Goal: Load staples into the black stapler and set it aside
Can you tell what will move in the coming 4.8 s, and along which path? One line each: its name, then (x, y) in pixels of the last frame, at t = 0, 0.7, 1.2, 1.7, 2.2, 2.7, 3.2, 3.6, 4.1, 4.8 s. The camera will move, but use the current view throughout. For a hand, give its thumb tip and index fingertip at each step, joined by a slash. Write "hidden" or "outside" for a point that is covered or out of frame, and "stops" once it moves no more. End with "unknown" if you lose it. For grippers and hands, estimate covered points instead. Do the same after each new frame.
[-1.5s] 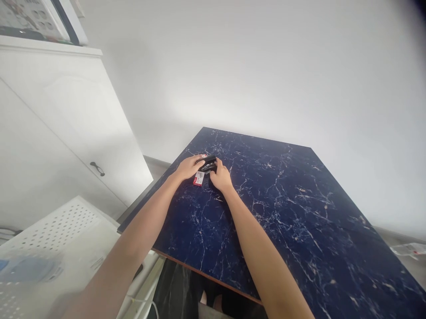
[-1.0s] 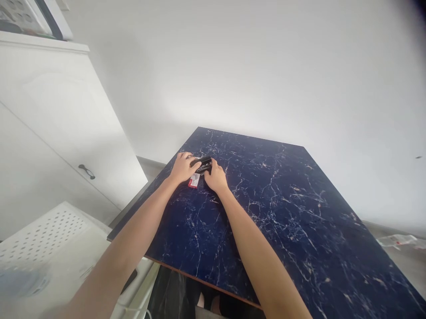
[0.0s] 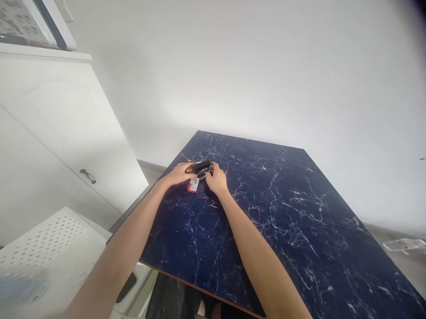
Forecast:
black stapler: (201, 168) (200, 171) (208, 174) (253, 204) (266, 207) (269, 207) (264, 206) (261, 208) (277, 217) (277, 217)
red and white staple box: (193, 185) (193, 185) (193, 188) (224, 214) (239, 219) stops
small white patterned box: hidden (198, 164) (204, 165) (250, 191) stops
silver strip of staples: hidden hidden hidden (233, 206) (239, 210) (239, 210) (238, 211) (257, 197) (278, 192) (263, 201)
left hand: (196, 175)/(199, 165) (190, 172)/(194, 166) (201, 174)/(205, 170) (235, 183)/(237, 185) (241, 185)/(244, 190) (243, 190)/(245, 191) (241, 187)/(244, 191) (241, 187)/(244, 191) (243, 187)/(247, 184) (261, 201)/(268, 198)
right hand: (209, 173)/(210, 163) (211, 174)/(209, 166) (216, 177)/(213, 172) (254, 202)/(248, 197) (261, 205)/(258, 203) (281, 206)/(277, 205) (247, 213)/(241, 212) (266, 203)/(260, 204) (281, 194)/(277, 189) (267, 205)/(259, 201)

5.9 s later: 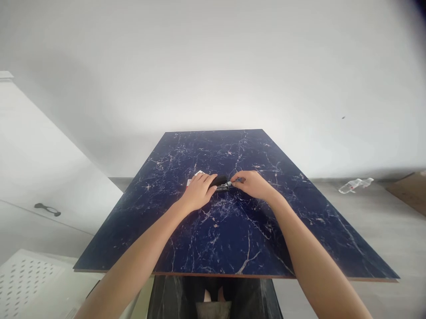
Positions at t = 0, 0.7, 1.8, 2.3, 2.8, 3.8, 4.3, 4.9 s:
black stapler: (219, 182) (218, 183) (224, 184) (224, 185) (225, 185) (226, 185) (227, 188) (264, 166)
red and white staple box: (194, 201) (194, 201) (194, 201) (194, 201) (199, 205) (217, 191) (217, 194) (252, 184)
red and white staple box: (189, 183) (189, 183) (189, 183) (207, 191) (217, 198) (217, 198) (219, 202) hidden
small white patterned box: (199, 174) (199, 174) (199, 174) (199, 174) (199, 174) (211, 173) (216, 179) (255, 163)
left hand: (216, 186)/(219, 175) (217, 187)/(218, 175) (220, 189)/(224, 179) (208, 188)/(210, 184) (197, 212)/(201, 198) (210, 176)/(212, 171) (216, 204)/(218, 178) (264, 190)/(258, 169)
right hand: (235, 181)/(231, 182) (241, 179)/(240, 180) (236, 183)/(230, 180) (232, 183)/(229, 184) (233, 183)/(229, 181) (232, 183)/(230, 184) (226, 180)/(227, 178) (265, 168)/(269, 162)

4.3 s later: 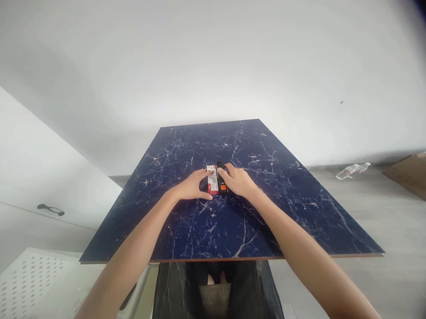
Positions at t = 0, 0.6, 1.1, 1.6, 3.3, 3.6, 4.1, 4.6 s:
black stapler: (222, 178) (259, 154) (272, 156) (286, 158) stops
red and white staple box: (213, 184) (246, 174) (276, 164) stops
red and white staple box: (214, 192) hidden hidden (276, 171) stops
small white patterned box: (211, 170) (251, 152) (267, 155) stops
left hand: (212, 194)/(214, 169) (259, 178)/(253, 158) (257, 152)/(253, 145) (232, 162)/(234, 162) unknown
right hand: (221, 171)/(222, 169) (260, 156)/(264, 151) (288, 146)/(295, 135) (194, 180)/(195, 182) (209, 158)/(206, 153) (210, 155)/(209, 151) stops

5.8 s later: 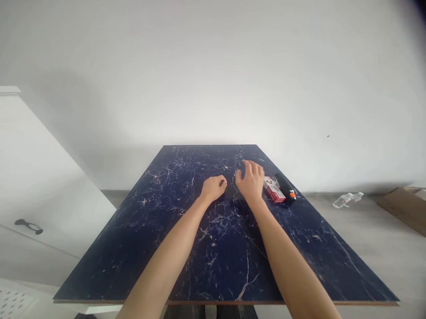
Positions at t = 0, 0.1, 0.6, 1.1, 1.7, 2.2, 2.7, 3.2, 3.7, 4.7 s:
black stapler: (285, 187) (285, 187) (281, 180) (199, 178) (169, 181) (183, 179) (173, 182) stops
red and white staple box: (276, 192) (276, 192) (272, 189) (193, 195) (160, 198) (159, 196) (159, 196) (159, 196) (159, 196) (168, 189)
red and white staple box: (276, 199) (276, 199) (273, 196) (197, 202) (165, 203) (165, 199) stops
small white patterned box: (268, 182) (268, 181) (266, 180) (192, 185) (166, 188) hidden hidden hidden hidden hidden
left hand: (225, 182)/(226, 185) (225, 183)/(227, 186) (195, 186)/(196, 187) (172, 187)/(176, 180) (174, 188)/(173, 177) (174, 186)/(176, 183) (163, 183)/(165, 179) (162, 183)/(164, 178) (163, 183)/(163, 179) (164, 180)/(158, 178)
right hand: (240, 171)/(242, 162) (255, 169)/(261, 160) (279, 181)/(279, 183) (199, 182)/(200, 180) (174, 170)/(171, 170) (194, 164)/(189, 172) (191, 182)/(185, 181) (196, 178)/(194, 174) (183, 191)/(182, 177) (180, 190)/(178, 180)

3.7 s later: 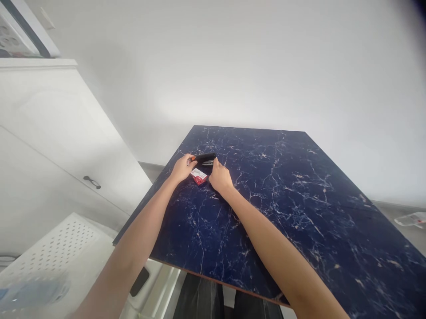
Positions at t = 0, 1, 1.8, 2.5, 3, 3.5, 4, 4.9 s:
red and white staple box: (198, 175) (205, 169) (217, 154) (213, 165) stops
left hand: (196, 162)/(196, 158) (197, 160)/(191, 156) (199, 161)/(197, 150) (211, 163)/(213, 156) (246, 206)/(259, 202) (245, 206)/(257, 202) (245, 206)/(258, 201) (211, 167)/(213, 168)
right hand: (215, 173)/(214, 159) (213, 172)/(211, 161) (222, 158)/(219, 156) (236, 183)/(228, 173) (237, 207)/(232, 186) (239, 206)/(234, 186) (239, 206)/(234, 185) (241, 206)/(234, 192)

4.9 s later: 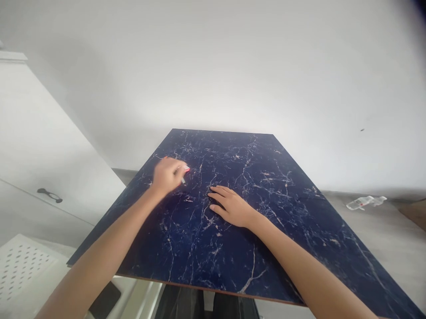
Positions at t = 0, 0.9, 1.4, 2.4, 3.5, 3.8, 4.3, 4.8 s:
red and white staple box: (187, 169) (210, 175) stops
silver strip of staples: (183, 182) (204, 210) (209, 209) (224, 200) (223, 190) (223, 193) (224, 194) hidden
left hand: (183, 170)/(186, 171) (203, 179)/(209, 177) (200, 176)/(199, 183) (195, 179)/(195, 182) (195, 179)/(194, 182) (195, 179)/(194, 181) (196, 180)/(194, 182) (204, 182)/(205, 180)
right hand: (212, 206)/(207, 193) (219, 192)/(215, 183) (213, 212)/(212, 213) (229, 200)/(229, 204) (226, 187)/(230, 194) (229, 188)/(236, 198) (233, 190)/(237, 200) (235, 184)/(244, 195)

